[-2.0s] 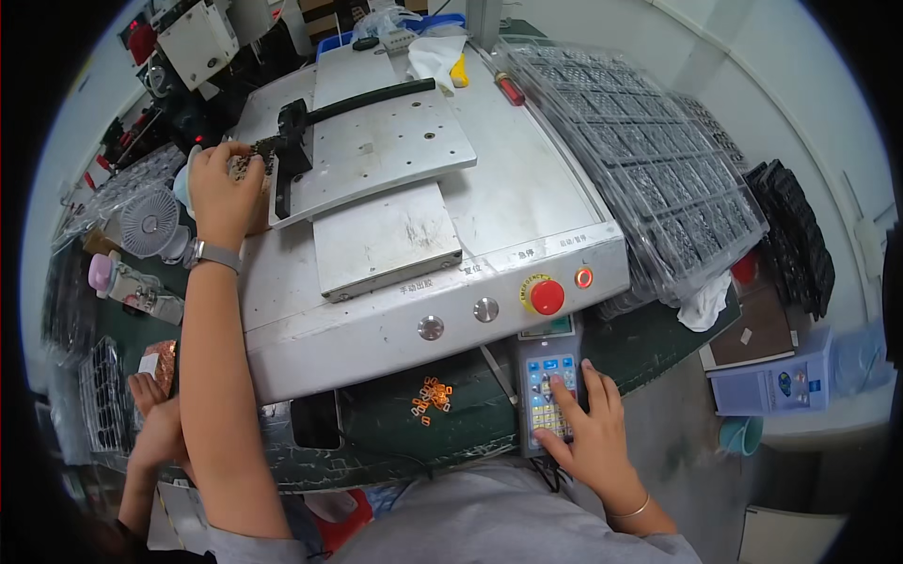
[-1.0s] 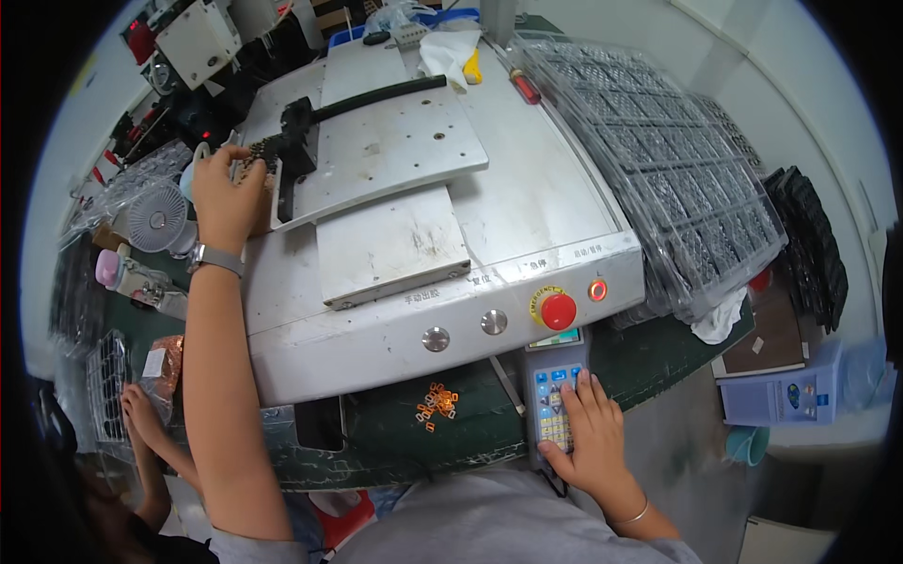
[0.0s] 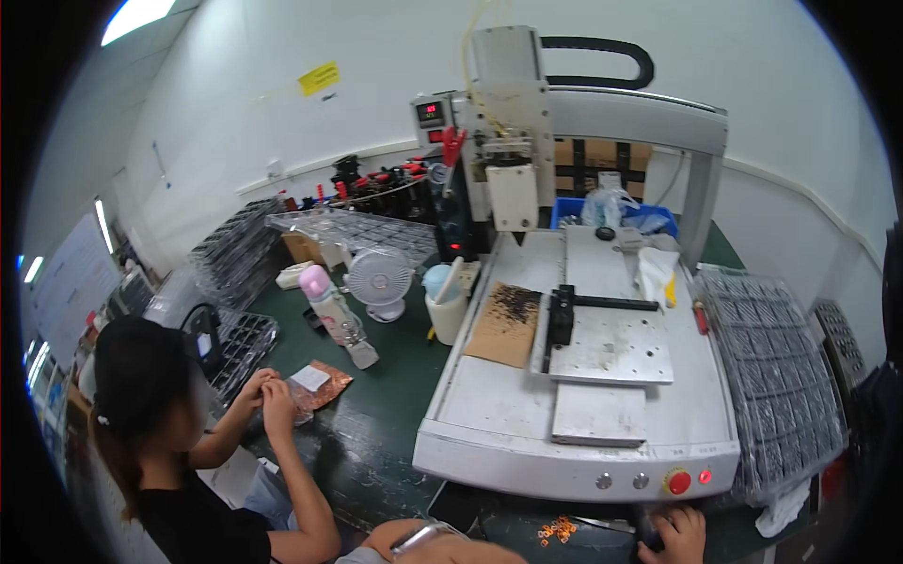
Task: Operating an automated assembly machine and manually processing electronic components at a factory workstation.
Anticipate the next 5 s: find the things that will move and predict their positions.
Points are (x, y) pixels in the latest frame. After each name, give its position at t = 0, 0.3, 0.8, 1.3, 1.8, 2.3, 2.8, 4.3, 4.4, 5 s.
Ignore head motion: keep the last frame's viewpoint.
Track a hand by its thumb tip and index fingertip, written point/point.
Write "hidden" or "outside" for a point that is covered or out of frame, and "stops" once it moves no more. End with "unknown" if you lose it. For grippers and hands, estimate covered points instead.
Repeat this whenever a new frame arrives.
clear plastic tray lid: (769, 374) (769, 374) (769, 374) (769, 374) (769, 374) (769, 374) (769, 374) (776, 376) (778, 375) (843, 281)
left hand: outside outside outside outside outside outside (511, 316)/(492, 287) (524, 341)/(497, 315) (524, 336)/(498, 310) (613, 515)/(644, 406)
right hand: (645, 545)/(658, 519) (618, 536)/(617, 520) (591, 512)/(603, 480) (588, 510)/(600, 485) (588, 513)/(600, 486) (590, 510)/(602, 483) (590, 511)/(604, 484) (753, 487)/(769, 480) (775, 464)/(785, 474) (683, 516)/(697, 519)

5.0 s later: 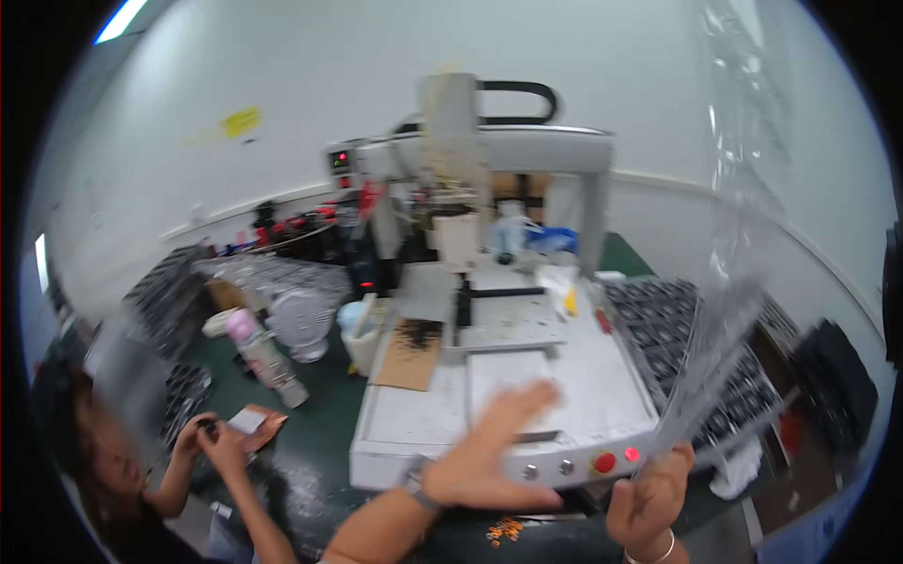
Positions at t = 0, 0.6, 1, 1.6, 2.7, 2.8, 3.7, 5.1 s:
clear plastic tray lid: (734, 254) (225, 201) (186, 220) (264, 268) (278, 270) stops
round black plastic part: hidden hidden hidden hidden hidden hidden (710, 438) (759, 389)
left hand: (549, 498)/(554, 396) (227, 334)/(223, 323) (231, 269)/(225, 274) (313, 271)/(284, 277) (561, 418)/(565, 394) (563, 418)/(567, 394) unknown
right hand: (620, 488)/(637, 489) (557, 539)/(557, 534) (577, 537)/(580, 533) (592, 529)/(596, 527) (530, 519)/(535, 480) (529, 519)/(535, 480) (702, 445)/(711, 430) (756, 415)/(762, 389)

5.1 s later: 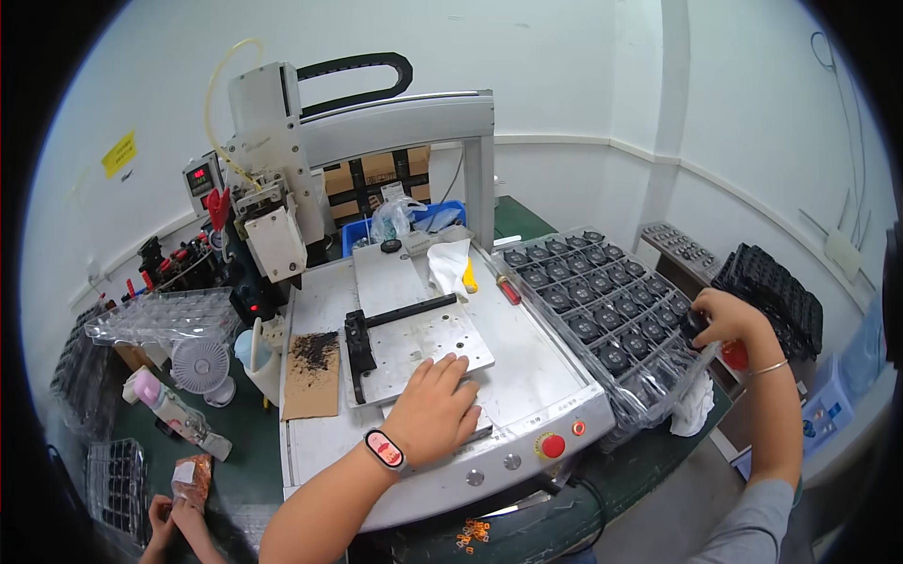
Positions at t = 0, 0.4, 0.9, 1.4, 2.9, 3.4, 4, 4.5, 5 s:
cardboard piece with black debris: (312, 374) (312, 374) (312, 374) (312, 374) (312, 374) (312, 374) (312, 374) (312, 374) (331, 376)
round black plastic part: hidden hidden hidden hidden (328, 301) (291, 314) (258, 324) (253, 511) (214, 512)
round black plastic part: (693, 324) (687, 333) hidden hidden (384, 327) hidden hidden (341, 328) (341, 328)
left hand: (475, 411)/(474, 387) (477, 407)/(474, 386) (512, 388)/(496, 373) (499, 396)/(488, 386) (358, 315)/(351, 314) (341, 325)/(326, 324) (301, 324)/(287, 326) (269, 508)/(260, 508) (318, 350)/(303, 352)

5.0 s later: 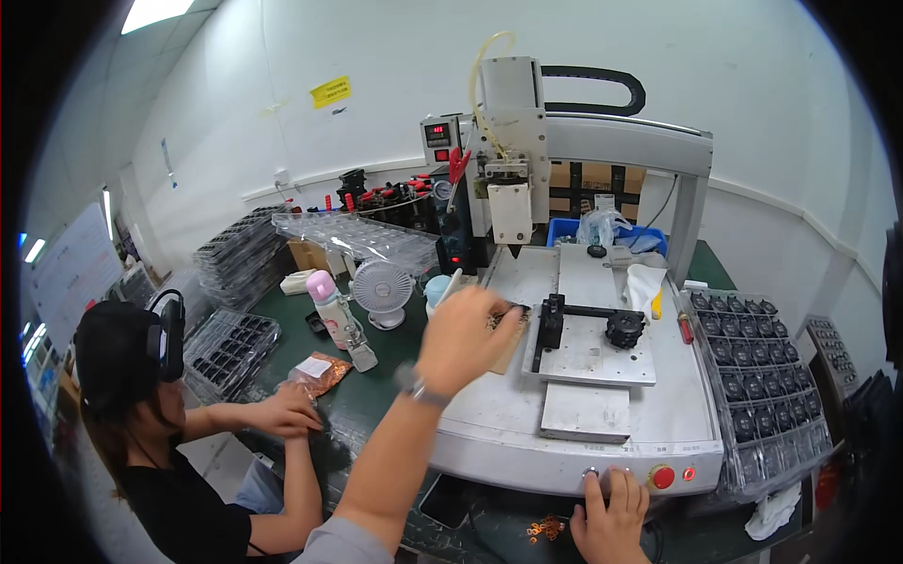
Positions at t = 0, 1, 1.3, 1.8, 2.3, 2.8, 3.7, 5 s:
cardboard piece with black debris: (506, 343) (504, 297) (511, 294) (519, 292) (516, 295) (502, 317) (512, 316) (478, 323)
round black plastic part: (328, 407) (256, 369) (256, 369) hidden hidden hidden hidden hidden
round black plastic part: (555, 306) (555, 306) (555, 306) (555, 306) (555, 306) (555, 306) (555, 306) (555, 277)
round black plastic part: (625, 327) (625, 327) (625, 327) (625, 327) (625, 327) (625, 327) (607, 297) (570, 316)
left hand: (511, 315)/(496, 312) (521, 320)/(479, 293) (528, 318)/(486, 288) (537, 319)/(496, 284) (535, 323)/(495, 287) (515, 337)/(478, 302) (516, 324)/(496, 296) (553, 300)/(547, 301)
right hand: (581, 511)/(595, 475) (560, 519)/(596, 479) (614, 526)/(623, 499) (655, 516)/(695, 474) (664, 511)/(696, 475) (661, 450)/(667, 399) (611, 296)/(610, 272) (580, 337)/(566, 319)

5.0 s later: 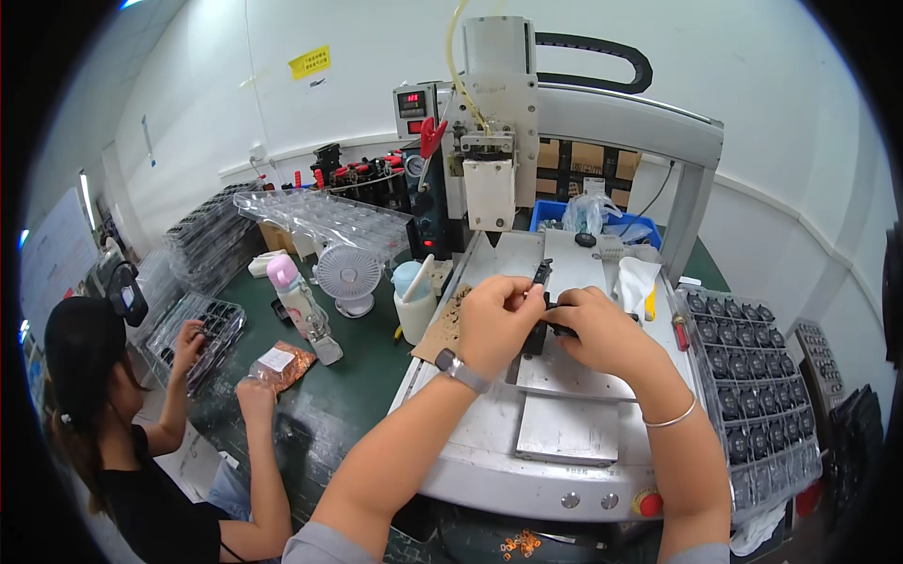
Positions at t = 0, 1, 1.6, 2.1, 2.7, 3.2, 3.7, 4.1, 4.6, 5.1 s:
cardboard piece with black debris: (446, 326) (446, 326) (446, 326) (466, 333) (471, 281) (460, 286) (482, 317) (482, 314) (455, 317) (455, 317)
round black plastic part: (543, 272) (432, 256) (340, 403) (228, 365) (228, 365) (228, 365) (228, 365) (228, 365) (228, 365) hidden
round black plastic part: (560, 321) hidden hidden (512, 304) (512, 304) (512, 304) (512, 304) (512, 304) (512, 304) (538, 300)
round black plastic part: hidden hidden (614, 340) (614, 340) (614, 340) (614, 340) (595, 292) (591, 294) (579, 300) (562, 328)
left hand: (539, 296)/(532, 296) (464, 281)/(455, 273) (347, 407)/(340, 409) (479, 319)/(447, 307) (495, 324)/(440, 267) (485, 319)/(437, 272) (503, 345)/(461, 306) (497, 341)/(462, 303) (517, 322)/(503, 307) (539, 312)/(527, 314)
right hand: (567, 338)/(552, 317) (539, 308)/(545, 306) (533, 296)/(543, 264) (682, 496)/(707, 470) (679, 503)/(703, 472) (680, 497)/(699, 464) (587, 291)/(598, 275) (593, 301)/(591, 275) (570, 315)/(571, 278) (557, 346)/(551, 320)

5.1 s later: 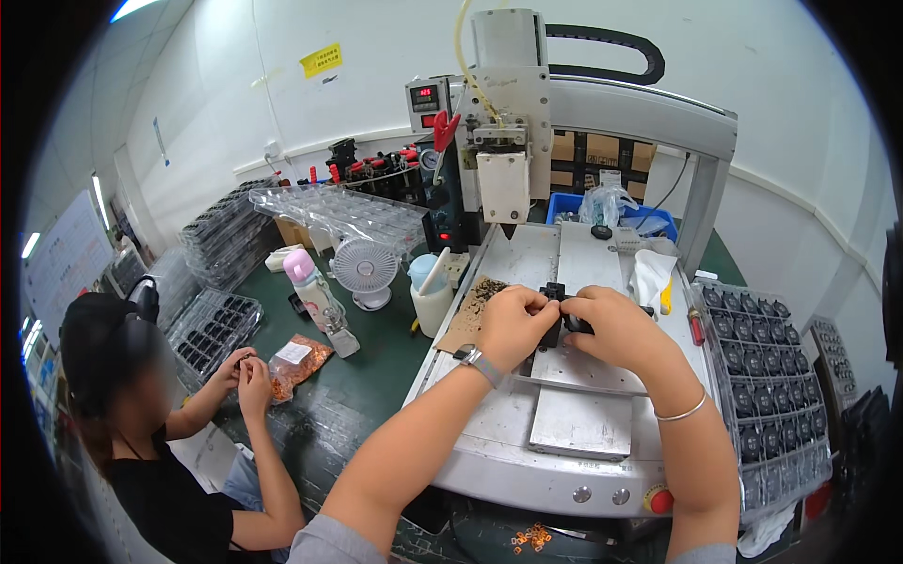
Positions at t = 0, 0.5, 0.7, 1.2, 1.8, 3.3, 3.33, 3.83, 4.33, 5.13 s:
cardboard piece with black debris: (470, 313) (470, 313) (470, 313) (470, 313) (495, 311) (491, 303) (491, 305) (494, 306) (448, 323) (448, 323)
round black plastic part: (553, 293) (539, 272) (515, 272) (409, 384) (363, 431) stops
round black plastic part: (577, 321) (580, 283) (577, 281) (566, 277) (552, 271) (552, 271) (552, 271) (552, 271) (552, 271) (534, 272)
round black plastic part: hidden hidden hidden hidden (617, 333) (609, 291) (609, 292) (613, 292) (602, 292) (566, 299)
left hand: (556, 305)/(544, 308) (548, 299)/(538, 292) (528, 296)/(516, 290) (368, 414)/(355, 419) (513, 321)/(477, 295) (511, 336)/(469, 297) (511, 334)/(468, 297) (511, 332)/(469, 299) (544, 318)/(524, 298) (546, 300)/(534, 298)
right hand: (573, 340)/(568, 313) (585, 288)/(588, 276) (556, 286)/(560, 283) (538, 294)/(551, 297) (657, 433)/(674, 415) (612, 300)/(614, 282) (613, 299)/(613, 280) (613, 296)/(613, 274) (602, 299)/(601, 267) (576, 287)/(576, 281)

